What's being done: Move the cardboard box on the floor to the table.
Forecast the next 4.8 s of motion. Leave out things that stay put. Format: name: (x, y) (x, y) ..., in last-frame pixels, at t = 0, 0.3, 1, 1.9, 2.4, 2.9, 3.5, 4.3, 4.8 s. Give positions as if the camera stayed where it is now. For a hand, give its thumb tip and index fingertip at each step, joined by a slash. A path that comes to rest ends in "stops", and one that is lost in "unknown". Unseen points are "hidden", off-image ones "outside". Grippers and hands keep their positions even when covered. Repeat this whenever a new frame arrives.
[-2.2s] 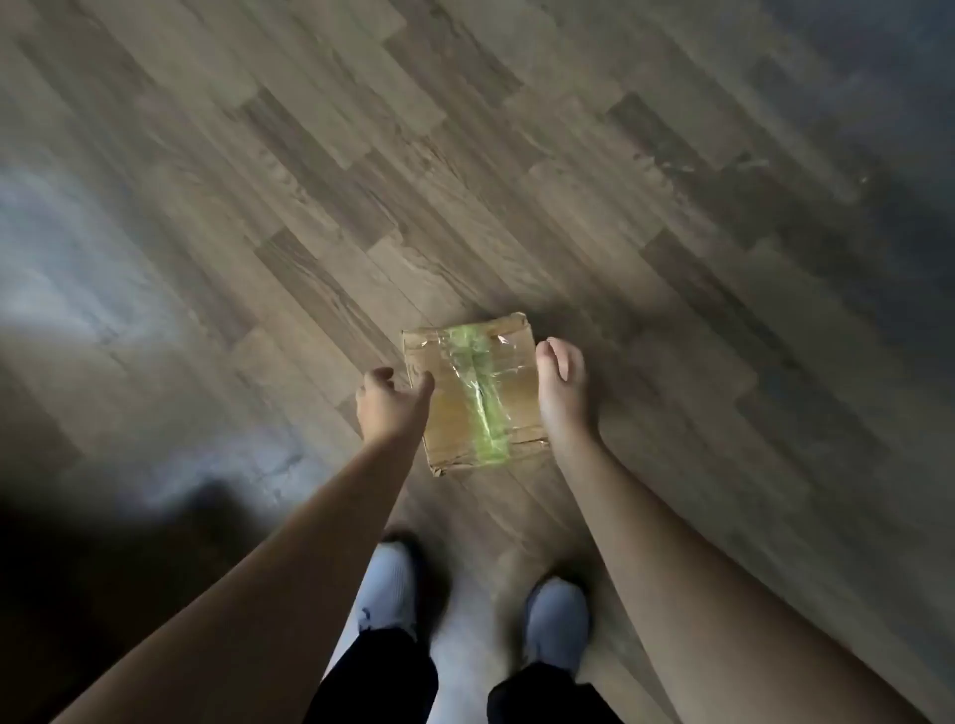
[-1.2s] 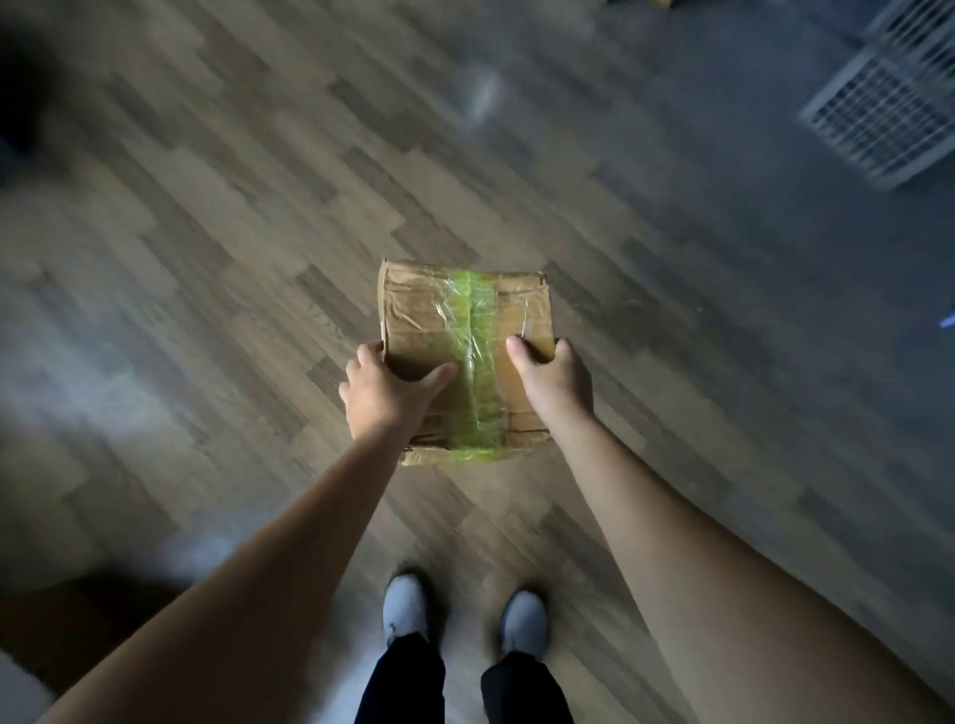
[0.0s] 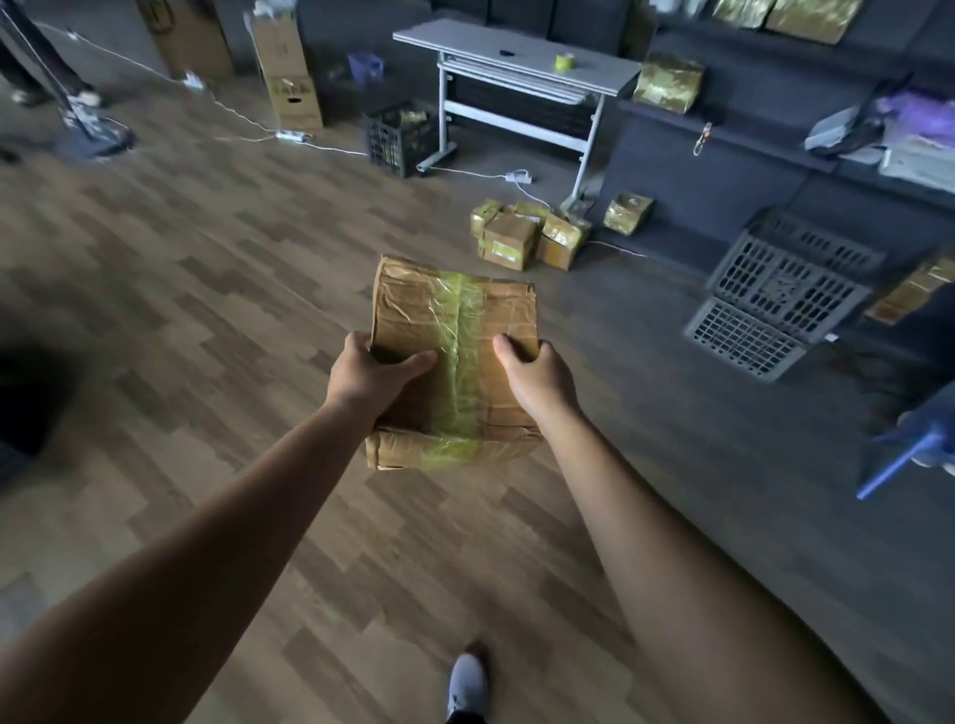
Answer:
square cardboard box with yellow tape stripe: (454, 363) (432, 263) (365, 107) (393, 31) (412, 11) (451, 37) (479, 107) (461, 204) (459, 214)
left hand: (434, 351)/(383, 338) (411, 251)/(375, 252) (350, 91)/(333, 100) (383, 20)/(372, 26) (407, 7)/(402, 15) (449, 33)/(446, 37) (482, 101)/(488, 101) (470, 191)/(468, 191) (472, 202)/(475, 205)
right hand: (500, 331)/(517, 353) (467, 234)/(486, 258) (390, 85)/(407, 110) (410, 20)/(420, 41) (429, 7)/(436, 21) (472, 32)/(471, 47) (492, 114)/(493, 124) (474, 210)/(470, 217) (469, 218)/(464, 225)

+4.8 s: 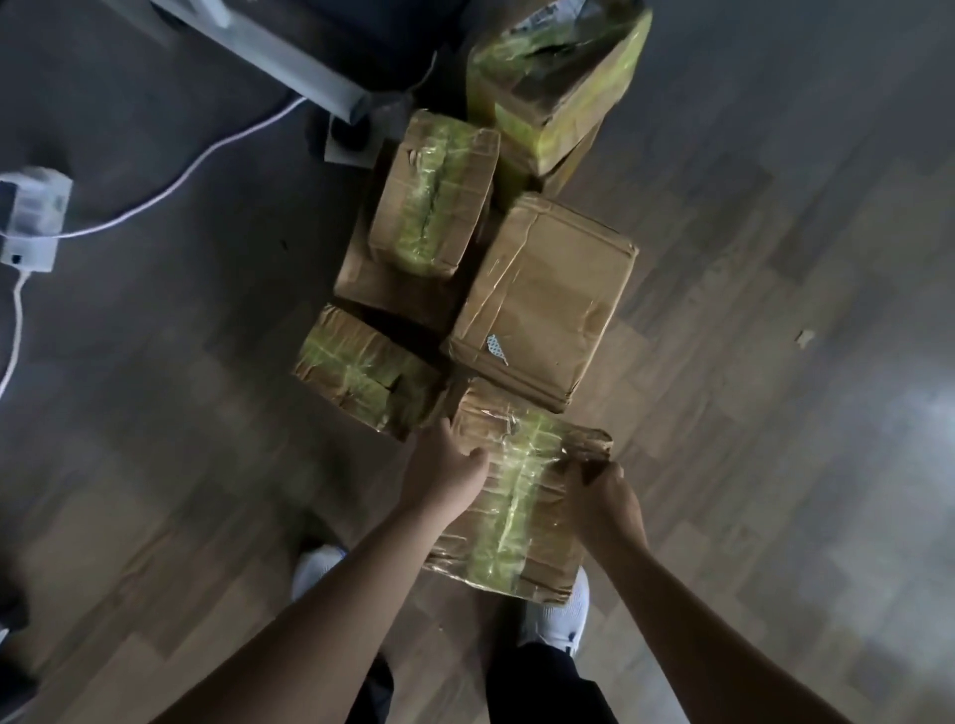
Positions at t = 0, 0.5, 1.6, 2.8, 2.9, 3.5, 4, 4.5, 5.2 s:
square cardboard box with yellow tape stripe: (515, 496) (498, 476) (481, 482) stops
large taped cardboard box: (543, 300) (543, 300) (645, 42) hidden hidden hidden hidden hidden hidden
left hand: (476, 448)/(456, 427) (478, 389)/(458, 356) unknown
right hand: (576, 460)/(590, 478) (563, 407)/(580, 401) outside unknown

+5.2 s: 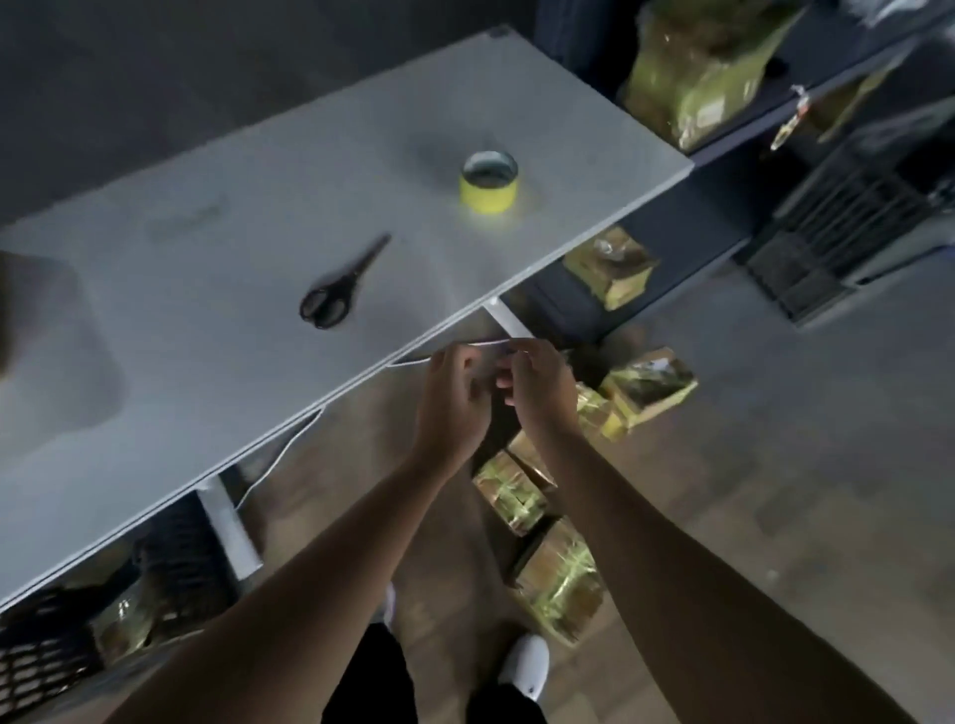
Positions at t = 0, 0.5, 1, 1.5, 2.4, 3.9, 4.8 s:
small heavily taped cardboard box: (510, 491) (510, 491) (516, 498) (510, 481) (500, 294) outside (124, 282)
left hand: (468, 389)/(476, 365) (521, 457)/(520, 444) (511, 498)/(499, 495) (526, 476)/(500, 480) (487, 266)/(436, 261) outside (338, 221)/(355, 224)
right hand: (520, 358)/(501, 349) (574, 468)/(570, 458) (530, 492)/(539, 484) (524, 479)/(538, 480) (510, 255)/(534, 262) (47, 183)/(58, 168) (392, 227)/(401, 219)

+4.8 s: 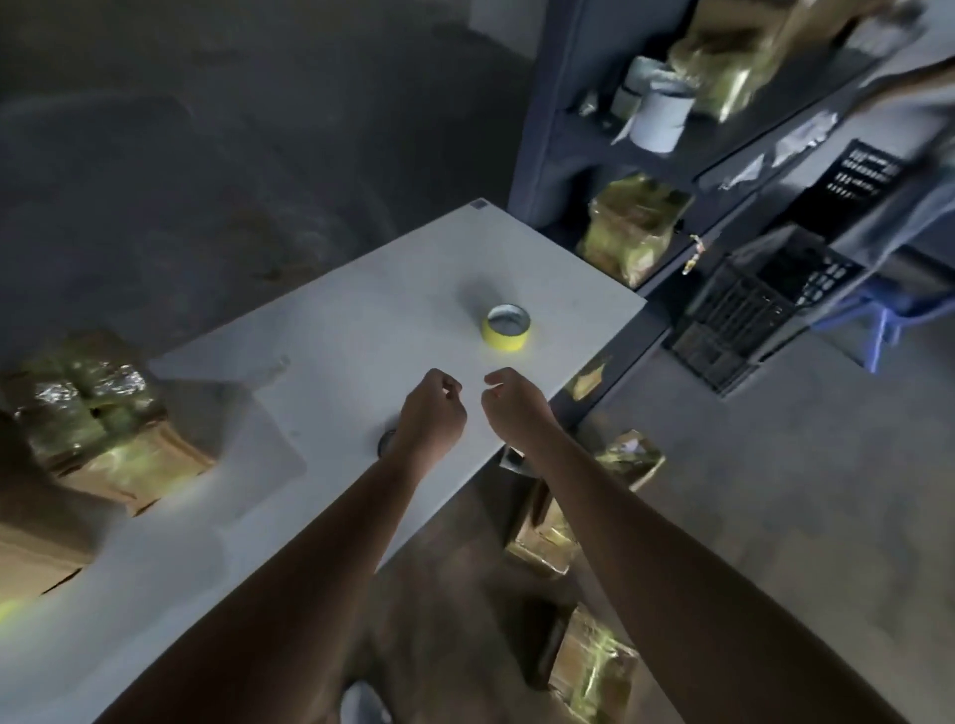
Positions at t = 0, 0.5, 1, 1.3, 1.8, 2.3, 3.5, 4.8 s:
small flat taped cardboard box: (558, 519) (558, 519) (558, 519) (558, 519) (574, 512) (585, 529) (468, 385) (244, 358)
left hand: (448, 389)/(456, 388) (678, 527)/(690, 527) (631, 515)/(641, 510) (588, 512)/(593, 510) (560, 530)/(551, 511) (597, 529)/(573, 532) (463, 377)/(428, 400) (240, 369)/(224, 378)
right hand: (492, 392)/(488, 380) (730, 518)/(713, 517) (695, 523)/(682, 516) (649, 515)/(642, 518) (588, 534)/(590, 538) (601, 528)/(611, 544) (488, 362)/(506, 373) (284, 338)/(294, 353)

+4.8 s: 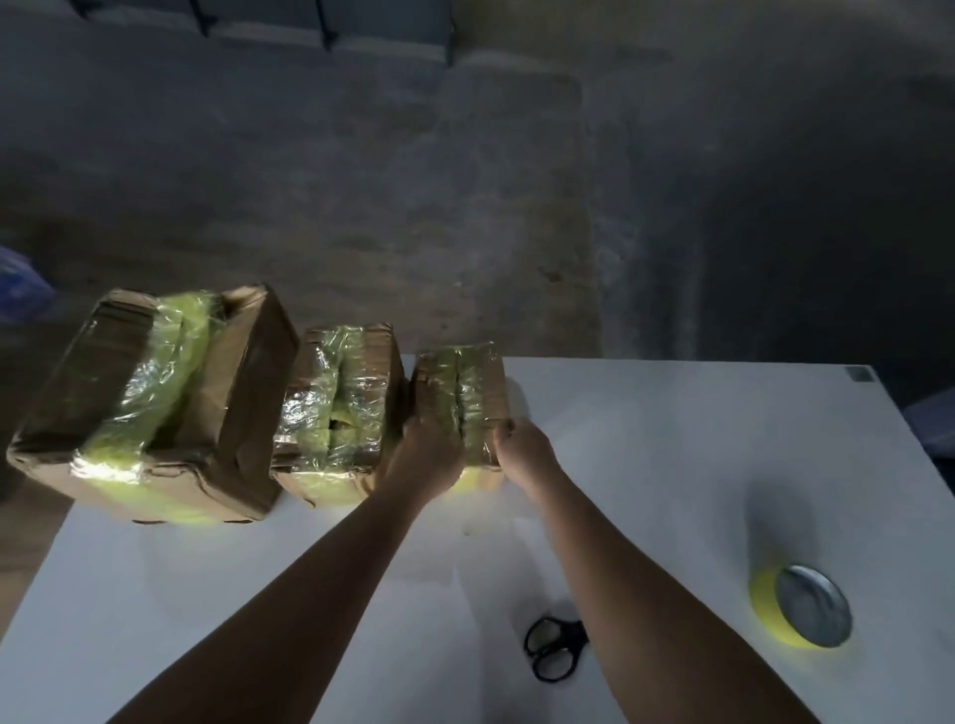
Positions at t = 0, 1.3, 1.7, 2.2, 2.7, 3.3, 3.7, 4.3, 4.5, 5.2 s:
square cardboard box with yellow tape stripe: outside outside outside outside outside outside outside (628, 442) (590, 416) (545, 369)
small flat taped cardboard box: (461, 411) hidden hidden hidden hidden (445, 422) stops
left hand: (448, 436)/(431, 428) outside outside outside outside outside outside (588, 468)/(580, 451) (581, 436)/(588, 426) (655, 443)/(660, 414)
right hand: (506, 421)/(505, 436) outside outside outside outside outside outside (728, 458)/(755, 456) (676, 405)/(672, 398) (712, 427)/(700, 428)

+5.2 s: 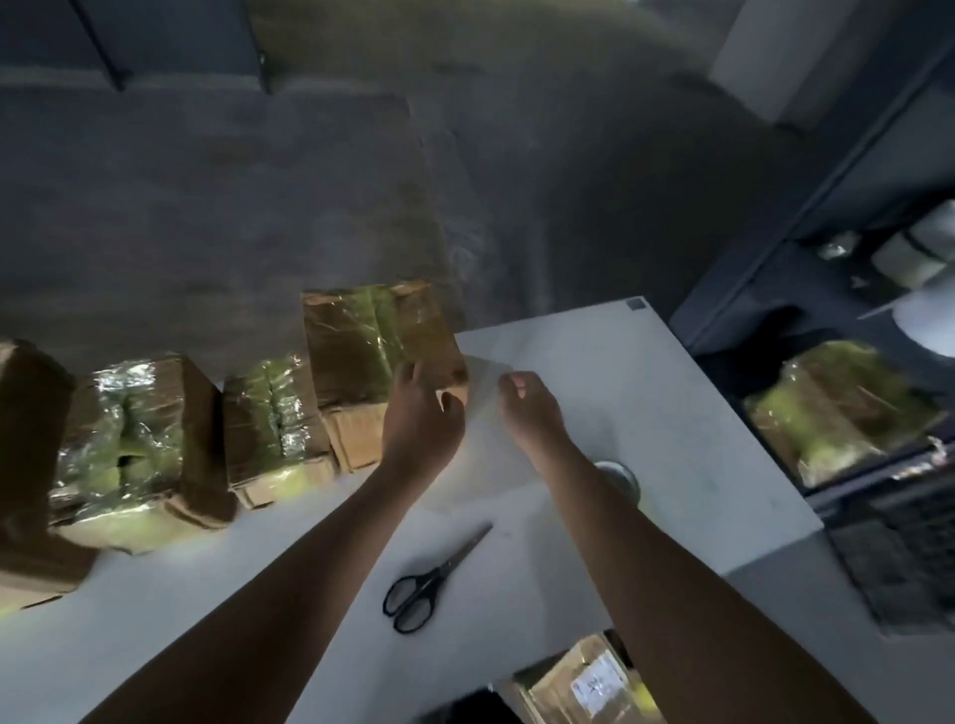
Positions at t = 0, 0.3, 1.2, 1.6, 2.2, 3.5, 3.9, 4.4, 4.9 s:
cardboard box with white label marked 64: (582, 685) (582, 685) (582, 685) (585, 713) (580, 713) (771, 642) (716, 477) (591, 338) (530, 358)
left hand: (443, 400)/(445, 374) (545, 504)/(556, 485) (604, 720)/(612, 710) (565, 705)/(556, 681) (570, 708)/(557, 709) (821, 721)/(771, 700) (839, 513)/(740, 500) (570, 338)/(564, 334) (513, 346)/(508, 343)
right hand: (502, 376)/(502, 381) (590, 478)/(576, 482) outside outside (625, 713)/(633, 709) (923, 675)/(916, 624) (800, 480)/(828, 433) (627, 300)/(655, 280) (556, 328)/(571, 319)

